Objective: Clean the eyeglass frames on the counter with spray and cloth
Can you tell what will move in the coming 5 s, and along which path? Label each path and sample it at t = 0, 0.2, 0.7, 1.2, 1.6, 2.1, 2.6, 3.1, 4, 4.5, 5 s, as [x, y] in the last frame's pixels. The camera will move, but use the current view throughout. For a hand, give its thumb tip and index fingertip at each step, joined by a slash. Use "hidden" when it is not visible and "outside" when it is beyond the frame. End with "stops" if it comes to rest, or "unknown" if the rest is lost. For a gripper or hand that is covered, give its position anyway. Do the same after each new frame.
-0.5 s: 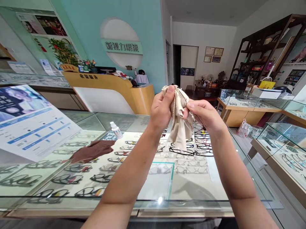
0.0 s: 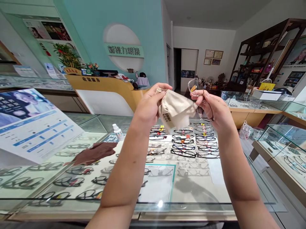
beige cleaning cloth: [176, 109] [164, 114] [171, 104] [154, 96] [155, 99] [149, 101] [149, 102] [154, 99] [159, 102] [162, 105] [162, 105]
thin-rimmed eyeglasses with yellow tag: [199, 97] [197, 98] [197, 107] [186, 88] [186, 90] [184, 92] [184, 94] [188, 92] stops
left hand: [168, 88]/[167, 91] [174, 95]/[169, 100] [195, 112]/[186, 90] [182, 94]/[163, 77] [181, 96]/[165, 87] [173, 100]/[163, 89] [176, 98]/[165, 89] [176, 96]/[166, 90] [180, 93]/[172, 87] [184, 92]/[174, 84] [184, 93]/[173, 87]
right hand: [203, 90]/[196, 105] [200, 91]/[194, 107] [196, 101]/[197, 120] [206, 97]/[209, 89] [203, 99]/[208, 87] [202, 101]/[204, 91] [202, 103]/[204, 92] [205, 100]/[209, 90] [209, 99]/[210, 86] [208, 99]/[208, 83] [206, 98]/[208, 82]

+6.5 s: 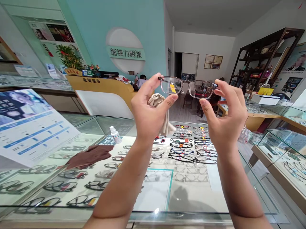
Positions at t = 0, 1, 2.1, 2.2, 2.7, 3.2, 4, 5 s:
beige cleaning cloth: [160, 108] [161, 107] [164, 109] [164, 109] [160, 106] [156, 103] [160, 107] [169, 111]
thin-rimmed eyeglasses with yellow tag: [186, 87] [184, 88] [183, 87] [183, 86] [181, 86] [178, 86] [183, 88] [189, 92]
left hand: [178, 97]/[162, 74] [183, 98]/[151, 73] [178, 96]/[156, 75] [177, 96]/[155, 74] unknown
right hand: [205, 100]/[212, 78] [197, 102]/[208, 82] [205, 101]/[211, 81] [206, 101]/[211, 82] [207, 98]/[206, 85] [206, 99]/[201, 86] [217, 96]/[211, 84] [219, 89]/[212, 88]

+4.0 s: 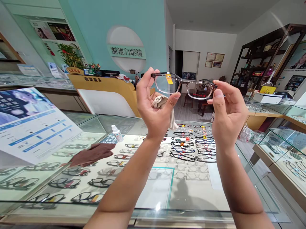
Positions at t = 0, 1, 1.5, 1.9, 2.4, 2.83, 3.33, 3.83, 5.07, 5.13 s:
beige cleaning cloth: [162, 105] [170, 109] [170, 111] [170, 110] [170, 110] [176, 132] [175, 134] [162, 120] [142, 132] [142, 132]
thin-rimmed eyeglasses with yellow tag: [184, 86] [191, 91] [190, 91] [189, 91] [189, 92] [192, 95] [190, 100] [202, 91] [155, 142] [155, 142]
left hand: [180, 99]/[153, 70] [185, 100]/[165, 74] [187, 96]/[165, 79] [188, 96]/[162, 81] [188, 96]/[162, 81] [180, 85]/[187, 96] [189, 93]/[191, 105] [162, 83]/[168, 94] [147, 134]/[144, 135] [147, 137]/[145, 137]
right hand: [219, 94]/[213, 81] [221, 86]/[214, 86] [218, 89]/[212, 91] [214, 89]/[207, 92] [211, 90]/[203, 92] [191, 104]/[190, 86] [186, 107]/[184, 95] [194, 100]/[197, 97] [157, 147]/[159, 142] [156, 146]/[160, 143]

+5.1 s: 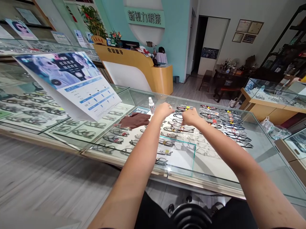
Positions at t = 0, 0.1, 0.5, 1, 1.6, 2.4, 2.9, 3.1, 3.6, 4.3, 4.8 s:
beige cleaning cloth: [170, 108] [170, 108] [169, 112] [183, 119] [208, 132] [206, 131] [205, 131] [205, 130] [205, 131] [205, 131] [204, 127]
black eyeglasses with red tag: hidden hidden hidden [225, 125] [233, 112] [220, 122] [219, 119] [218, 118] [220, 120] [221, 115] [217, 108]
left hand: [173, 111]/[171, 112] [174, 113]/[171, 114] [176, 117]/[173, 116] unknown
right hand: [182, 124]/[184, 121] [182, 123]/[184, 121] [208, 120]/[213, 126] [221, 119]/[225, 127] [231, 114]/[233, 123] [220, 121]/[222, 128] [227, 118]/[224, 123] [233, 115]/[229, 117] [226, 118]/[230, 113] [225, 120]/[227, 108] [225, 122]/[225, 112]

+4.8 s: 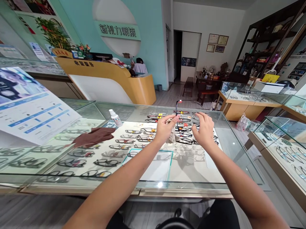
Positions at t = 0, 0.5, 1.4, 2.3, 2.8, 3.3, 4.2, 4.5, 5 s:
beige cleaning cloth: [172, 132] [173, 135] [152, 122] [134, 124] [159, 127] [173, 140] [167, 138] stops
black eyeglasses with red tag: [184, 111] [189, 117] [196, 116] [197, 115] [200, 114] [197, 115] [184, 122] [182, 125] [191, 119]
small white spray bottle: [115, 118] [115, 118] [115, 118] [113, 116] [162, 110] [176, 124] [171, 126] stops
left hand: [180, 116]/[178, 117] [186, 121]/[184, 121] [140, 103]/[132, 103] [121, 110]/[114, 111] [166, 106]/[165, 112] [182, 123]/[180, 122] [175, 114]/[176, 129] [177, 116]/[176, 129] [177, 118]/[174, 129]
right hand: [194, 124]/[194, 114] [183, 127]/[185, 121] [188, 123]/[187, 120] [188, 123]/[188, 120] [192, 120]/[192, 116] [192, 120]/[190, 117] [183, 129]/[178, 130] [180, 131]/[175, 133] [188, 122]/[182, 122]

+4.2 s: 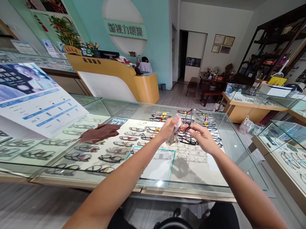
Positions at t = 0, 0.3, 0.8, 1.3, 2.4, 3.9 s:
beige cleaning cloth: [172, 137] [172, 138] [171, 137] hidden hidden [187, 138]
black eyeglasses with red tag: [189, 122] [187, 125] [197, 119] [200, 118] [202, 116] [196, 119]
small white spray bottle: [177, 126] [178, 126] [178, 127] hidden hidden [137, 114]
right hand: [188, 129]/[182, 130] [185, 132]/[179, 133] [193, 123]/[186, 122] [198, 119]/[191, 119] [198, 119]/[193, 118] [192, 123]/[186, 123]

